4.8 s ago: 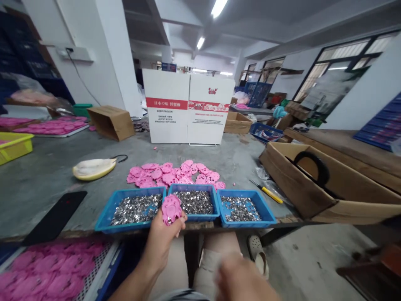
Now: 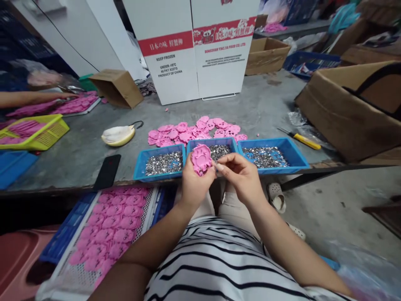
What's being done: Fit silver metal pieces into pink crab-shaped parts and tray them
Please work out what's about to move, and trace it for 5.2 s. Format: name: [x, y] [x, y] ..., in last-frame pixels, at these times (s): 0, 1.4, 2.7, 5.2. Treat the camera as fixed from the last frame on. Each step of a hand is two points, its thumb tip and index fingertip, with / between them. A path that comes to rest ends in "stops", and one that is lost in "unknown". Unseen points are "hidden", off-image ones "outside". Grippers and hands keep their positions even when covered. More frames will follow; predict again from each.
pink crab-shaped plastic part: hidden [219, 168] [208, 172] [100, 278]
right hand: [214, 164]/[219, 166] [224, 168]/[227, 174] [224, 164]/[224, 165] [184, 199]/[190, 203]

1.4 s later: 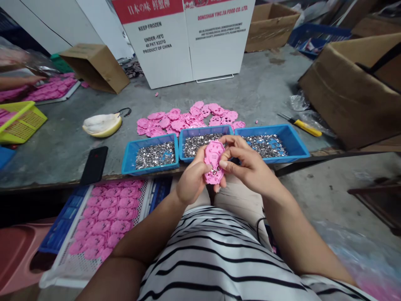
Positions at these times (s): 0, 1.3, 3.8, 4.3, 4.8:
pink crab-shaped plastic part: [214, 161] [203, 165] [100, 269] stops
left hand: [214, 167]/[219, 147] [211, 174]/[210, 158] unknown
right hand: [219, 161]/[223, 168] [220, 157]/[220, 157] [178, 193]/[185, 196] [191, 112]/[194, 108] [198, 100]/[199, 98]

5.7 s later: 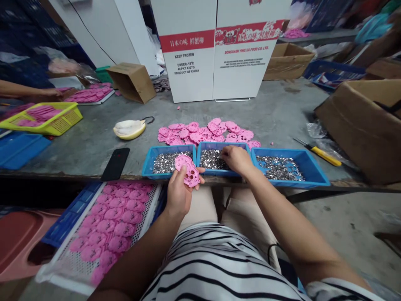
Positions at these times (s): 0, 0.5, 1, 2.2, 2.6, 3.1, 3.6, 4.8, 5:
pink crab-shaped plastic part: [187, 170] [193, 168] [201, 164] [210, 168] [213, 169] [208, 167] [202, 166] [202, 164] [199, 163]
small silver metal piece: hidden hidden [211, 166] [215, 173] [215, 173] hidden hidden hidden hidden
small silver metal piece: hidden hidden hidden hidden hidden hidden [227, 152] [214, 171] [214, 172]
left hand: [189, 160]/[192, 165] [198, 160]/[197, 164] [218, 168]/[206, 163] unknown
right hand: [222, 157]/[219, 158] [224, 151]/[222, 154] [212, 165]/[214, 168] [214, 171]/[218, 178] [215, 172]/[220, 177] [227, 162]/[225, 164] [226, 153]/[227, 155] [219, 172]/[209, 165] [216, 171]/[214, 169]

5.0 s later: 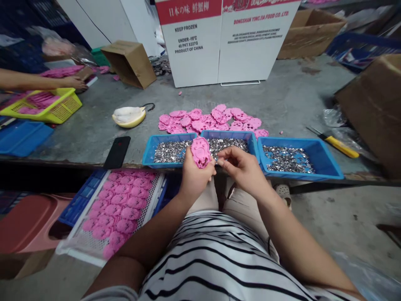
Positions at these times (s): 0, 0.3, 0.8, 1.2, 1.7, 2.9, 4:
pink crab-shaped plastic part: [200, 153] [201, 153] [206, 155] [207, 153] [207, 152] [139, 151] [182, 148]
left hand: [215, 161]/[202, 151] [215, 159]/[203, 151] [200, 150]/[212, 142] [203, 151]/[211, 135] [205, 151]/[214, 138] [156, 154]/[142, 139] [199, 150]/[186, 147]
right hand: [219, 161]/[217, 159] [218, 160]/[221, 165] [214, 160]/[218, 168] [216, 158]/[219, 165] [215, 158]/[218, 163] [183, 153]/[181, 155] [197, 151]/[201, 156]

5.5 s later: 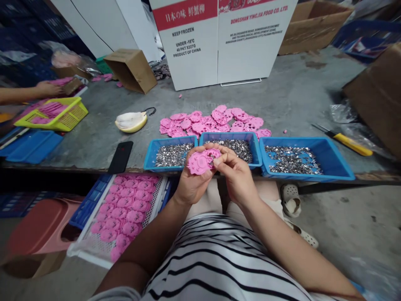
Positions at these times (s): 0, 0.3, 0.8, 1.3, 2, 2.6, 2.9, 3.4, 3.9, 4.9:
pink crab-shaped plastic part: [204, 161] [204, 162] [205, 162] [205, 159] [209, 164] [208, 165] [212, 165] [219, 162] [211, 161] [210, 163]
small silver metal piece: hidden hidden hidden hidden hidden hidden [268, 149] [233, 164] [224, 167] [226, 166]
left hand: [214, 172]/[202, 151] [216, 173]/[203, 152] [217, 172]/[206, 153] [209, 167]/[206, 145] [210, 166]/[213, 156] [211, 169]/[213, 159] [220, 170]/[219, 161] [232, 168]/[225, 159] [226, 167]/[217, 161] [231, 170]/[218, 163]
right hand: [212, 160]/[216, 167] [212, 160]/[217, 167] [212, 161]/[216, 164] [262, 139]/[264, 136] [282, 153]/[275, 153] [281, 155]/[275, 156] [268, 150]/[273, 153] [241, 163]/[237, 168] [230, 168]/[225, 172] [226, 166]/[228, 166]

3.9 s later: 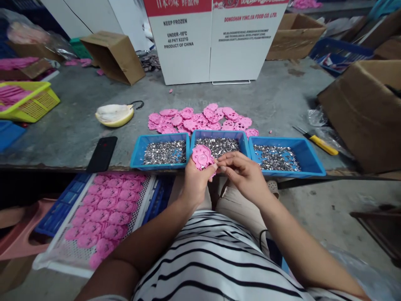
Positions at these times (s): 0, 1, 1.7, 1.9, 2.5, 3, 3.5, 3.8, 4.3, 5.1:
pink crab-shaped plastic part: [203, 159] [202, 161] [202, 159] [203, 159] [210, 167] [213, 169] [215, 169] [216, 170] [215, 169] [210, 168]
left hand: [219, 165]/[210, 159] [223, 168]/[211, 160] [218, 166]/[207, 157] [219, 167]/[206, 156] [212, 163]/[213, 148] [214, 165]/[217, 154] [216, 166]/[220, 157] [218, 166]/[222, 160] [219, 168]/[220, 157] [218, 178]/[215, 161]
right hand: [222, 166]/[217, 169] [219, 163]/[220, 164] [215, 164]/[219, 167] [214, 164]/[219, 169] [216, 166]/[219, 172] [216, 168]/[222, 176] [217, 169]/[226, 178] [217, 169]/[227, 179] [214, 167]/[223, 175] [225, 159]/[225, 162]

